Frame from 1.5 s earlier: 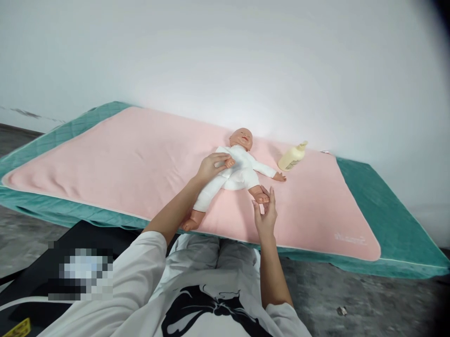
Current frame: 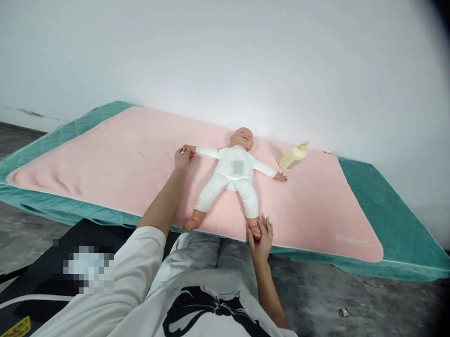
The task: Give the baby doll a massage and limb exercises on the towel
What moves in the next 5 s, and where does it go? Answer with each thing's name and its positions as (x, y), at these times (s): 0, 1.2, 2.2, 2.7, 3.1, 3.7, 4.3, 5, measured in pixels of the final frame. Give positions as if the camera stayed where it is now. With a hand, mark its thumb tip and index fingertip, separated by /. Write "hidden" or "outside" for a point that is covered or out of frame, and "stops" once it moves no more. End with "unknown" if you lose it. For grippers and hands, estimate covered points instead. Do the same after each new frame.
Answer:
left hand: (190, 147)/(188, 147) (226, 158)/(225, 152) (223, 157)/(222, 151) (196, 146)/(190, 144) (194, 149)/(189, 151) (194, 146)/(190, 147) (227, 160)/(229, 155) (230, 168)/(233, 165)
right hand: (249, 231)/(259, 221) (259, 199)/(277, 186) (257, 198)/(274, 186) (259, 220)/(277, 210) (253, 230)/(265, 218) (255, 227)/(268, 216) (256, 204)/(272, 193) (251, 190)/(263, 178)

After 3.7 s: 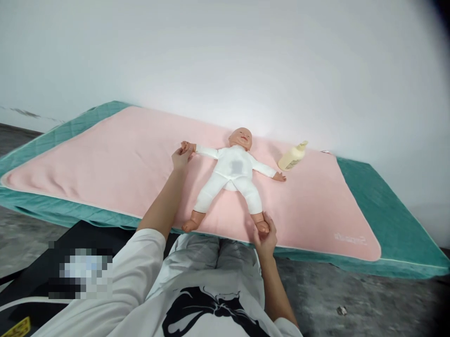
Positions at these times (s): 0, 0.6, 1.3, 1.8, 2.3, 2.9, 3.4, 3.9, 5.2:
left hand: (193, 146)/(189, 147) (227, 160)/(228, 155) (229, 169)/(232, 166) (216, 154)/(213, 145) (189, 146)/(189, 148) (189, 149)/(189, 152) (190, 148)/(187, 150) (224, 157)/(221, 149) (222, 164)/(222, 154)
right hand: (255, 228)/(268, 216) (256, 204)/(271, 193) (250, 190)/(262, 178) (254, 200)/(266, 188) (255, 223)/(266, 211) (245, 230)/(257, 219) (257, 226)/(272, 216) (256, 200)/(273, 189) (256, 208)/(266, 196)

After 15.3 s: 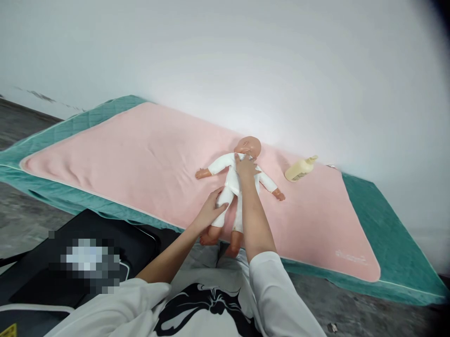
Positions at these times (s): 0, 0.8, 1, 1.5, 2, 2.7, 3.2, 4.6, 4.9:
left hand: (227, 203)/(224, 187) (226, 199)/(225, 187) (225, 195)/(223, 185) (238, 195)/(242, 190) (238, 192)/(239, 189) (241, 184)/(241, 181) (241, 185)/(242, 181) (244, 179)/(244, 177) (244, 179)/(244, 177)
right hand: (237, 152)/(252, 150) (237, 154)/(251, 151) (243, 155)/(257, 152) (247, 198)/(244, 191) (245, 194)/(239, 191) (246, 184)/(244, 182) (247, 186)/(243, 183) (249, 180)/(247, 176) (249, 181)/(247, 176)

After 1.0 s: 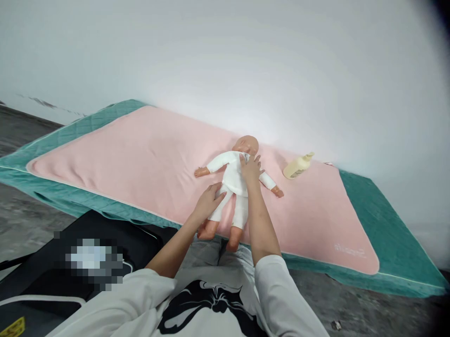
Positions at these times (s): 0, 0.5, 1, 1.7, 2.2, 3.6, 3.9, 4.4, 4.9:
left hand: (225, 192)/(223, 183) (237, 191)/(241, 187) (238, 189)/(238, 187) (240, 181)/(240, 179) (240, 182)/(241, 179) (243, 177)/(243, 175) (243, 177)/(243, 175) (244, 174)/(248, 168) (244, 175)/(247, 167)
right hand: (242, 154)/(255, 151) (247, 194)/(243, 188) (244, 190)/(239, 188) (245, 181)/(243, 179) (246, 183)/(242, 180) (248, 178)/(246, 174) (248, 178)/(246, 174) (248, 177)/(247, 165) (248, 177)/(246, 167)

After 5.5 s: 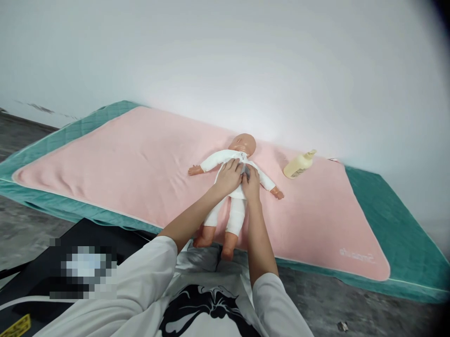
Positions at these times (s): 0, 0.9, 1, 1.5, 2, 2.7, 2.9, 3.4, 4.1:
left hand: (242, 174)/(243, 165) (242, 173)/(244, 165) (243, 172)/(244, 164) (243, 170)/(244, 163) (244, 169)/(245, 162) (243, 168)/(245, 161) (243, 167)/(244, 161) (240, 170)/(244, 160) (234, 198)/(233, 195)
right hand: (246, 174)/(245, 165) (246, 173)/(244, 165) (247, 172)/(244, 164) (247, 169)/(243, 163) (247, 169)/(244, 162) (246, 166)/(242, 161) (246, 166)/(241, 162) (250, 170)/(248, 163) (246, 202)/(239, 195)

